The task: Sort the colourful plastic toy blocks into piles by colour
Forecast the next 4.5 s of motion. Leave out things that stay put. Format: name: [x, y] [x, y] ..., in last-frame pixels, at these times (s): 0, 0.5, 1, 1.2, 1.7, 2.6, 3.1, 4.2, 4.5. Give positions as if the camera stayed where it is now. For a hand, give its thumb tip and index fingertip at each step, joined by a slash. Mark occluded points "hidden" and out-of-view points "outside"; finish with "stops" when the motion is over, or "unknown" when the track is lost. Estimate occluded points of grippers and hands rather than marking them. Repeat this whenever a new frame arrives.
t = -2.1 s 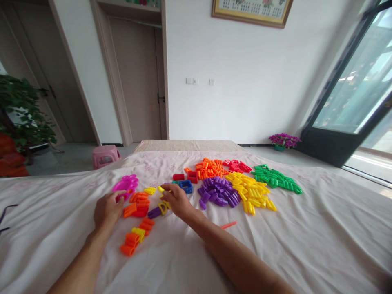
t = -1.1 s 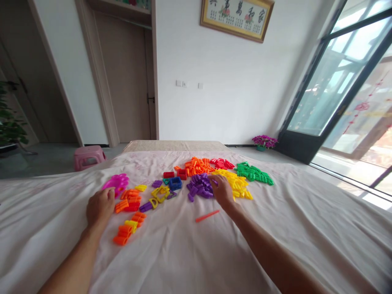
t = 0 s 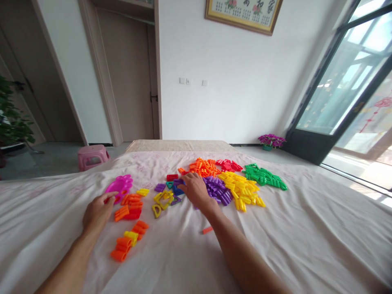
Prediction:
orange block: [141, 228] [141, 228] [141, 228] [141, 228] [140, 227] [193, 171] hidden hidden hidden
yellow square frame tile: [164, 199] [164, 199] [164, 199] [162, 204] [163, 209] [167, 219] stops
orange block: [135, 204] [135, 204] [135, 204] [135, 204] [135, 204] [135, 204] [135, 204] [139, 206] [154, 189]
left hand: [113, 196]/[117, 195] [115, 197]/[118, 196] [116, 198]/[120, 195] [116, 198]/[120, 195] [116, 197]/[121, 195] [116, 197]/[120, 195] [116, 197]/[121, 195] [122, 197]/[126, 193] [122, 198]/[126, 194]
right hand: [179, 185]/[179, 182] [210, 177]/[210, 175] [166, 204]/[161, 203] [164, 212]/[165, 209] [144, 231]/[141, 221] [192, 174]/[193, 167] [174, 187]/[169, 185] [140, 211]/[142, 209] [155, 192]/[153, 187]

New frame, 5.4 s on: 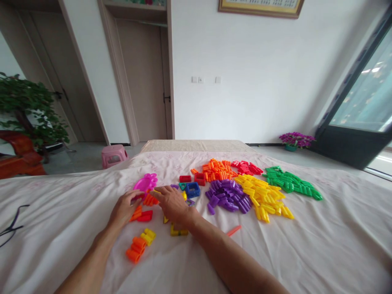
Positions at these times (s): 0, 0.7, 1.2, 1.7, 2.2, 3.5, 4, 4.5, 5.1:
orange block: [149, 199] [201, 169] hidden hidden hidden hidden hidden hidden hidden
orange block: [137, 213] [137, 213] [137, 213] [137, 213] [137, 213] [137, 213] [130, 214] [144, 206] [206, 167]
red block: [145, 216] [145, 216] [145, 216] [145, 216] [145, 216] hidden [154, 210] [159, 209] [159, 209]
left hand: [141, 198]/[143, 193] [141, 198]/[144, 194] [142, 198]/[144, 193] [136, 196]/[139, 193] [136, 197]/[139, 194] [134, 194]/[137, 190] [141, 196]/[139, 197] [143, 208]/[146, 196] [135, 193]/[133, 190]
right hand: [160, 203]/[150, 196] [204, 171]/[202, 166] [168, 198]/[158, 191] [155, 210]/[150, 206] [156, 213]/[158, 205] [133, 230]/[132, 211] [156, 215]/[154, 209] [150, 214]/[144, 200] [205, 169]/[203, 165]

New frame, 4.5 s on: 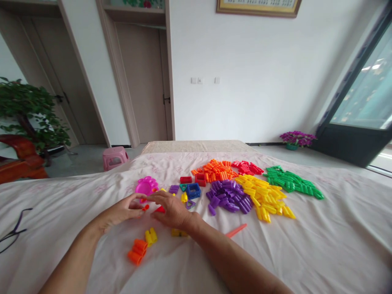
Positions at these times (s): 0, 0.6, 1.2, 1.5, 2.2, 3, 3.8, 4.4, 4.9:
orange block: [145, 207] [206, 168] hidden hidden hidden hidden hidden hidden hidden
red block: [160, 211] [160, 211] [160, 211] [158, 214] [201, 172] hidden hidden hidden hidden
left hand: [144, 210]/[147, 198] [136, 195]/[134, 191] [142, 196]/[141, 194] [142, 197]/[141, 195] [142, 199]/[142, 195] [143, 200]/[142, 197] stops
right hand: [151, 216]/[145, 202] [205, 170]/[204, 166] [171, 203]/[166, 199] [159, 217]/[160, 214] [199, 174]/[200, 176] [213, 174]/[214, 178] [245, 167]/[243, 171] [254, 167]/[253, 170] [235, 173]/[230, 168]

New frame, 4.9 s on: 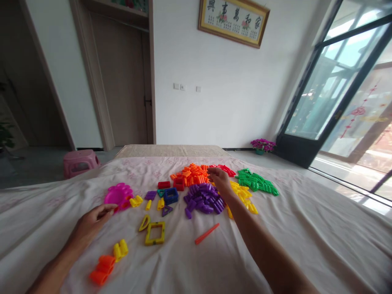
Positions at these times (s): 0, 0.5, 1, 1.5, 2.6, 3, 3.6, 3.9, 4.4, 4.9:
thin yellow block: [149, 205] [160, 193] [169, 183] hidden hidden hidden hidden hidden hidden hidden
small yellow block: [161, 203] [161, 203] [161, 203] [161, 203] [156, 208] [157, 205] [231, 179] hidden hidden hidden
yellow block: [136, 201] [136, 201] [136, 201] [136, 201] [136, 201] [136, 201] [136, 201] [136, 201] [134, 207] [181, 181]

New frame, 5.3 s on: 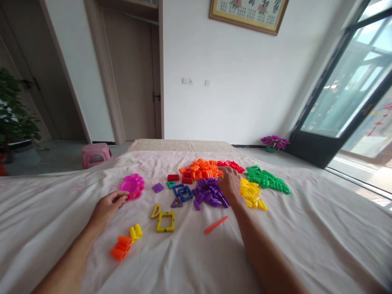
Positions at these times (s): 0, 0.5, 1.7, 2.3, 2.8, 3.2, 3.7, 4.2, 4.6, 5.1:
cluster of orange blocks: [121, 247] [121, 247] [121, 247] [126, 250] [203, 171] hidden hidden hidden hidden hidden
left hand: [128, 197]/[129, 194] [128, 196]/[129, 194] [127, 197]/[128, 194] [128, 196]/[128, 193] [128, 196]/[129, 194] [129, 197]/[129, 194] [128, 198]/[130, 195] [131, 202]/[134, 197] [132, 201]/[133, 197] [133, 202]/[135, 199]
right hand: [221, 176]/[217, 169] [134, 243]/[128, 227] [187, 185]/[183, 177] [123, 262]/[123, 244] [202, 174]/[201, 166] [218, 171]/[216, 164] [189, 224]/[176, 222] [195, 210]/[189, 208] [202, 209]/[195, 206] [200, 206]/[194, 203]

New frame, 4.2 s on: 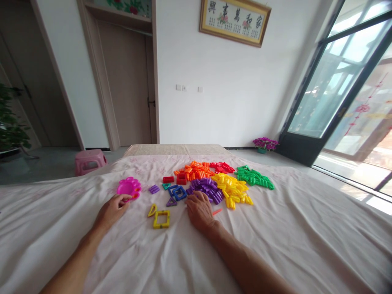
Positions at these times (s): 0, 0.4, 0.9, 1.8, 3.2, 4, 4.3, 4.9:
stack of blue square tiles: [178, 193] [178, 193] [178, 193] [173, 189] [153, 198] [155, 201] [157, 207] [157, 200]
left hand: [129, 203]/[131, 198] [129, 202]/[130, 199] [130, 203]/[132, 200] [130, 202]/[134, 198] [157, 195]/[159, 187] [157, 201]/[160, 192] [158, 203]/[163, 198] [149, 193]/[160, 190]
right hand: [188, 207]/[183, 205] [194, 205]/[188, 204] [192, 203]/[187, 200] [175, 193]/[177, 191] [152, 206]/[159, 202] [150, 220]/[150, 188] [150, 218]/[151, 200] [155, 206]/[153, 190]

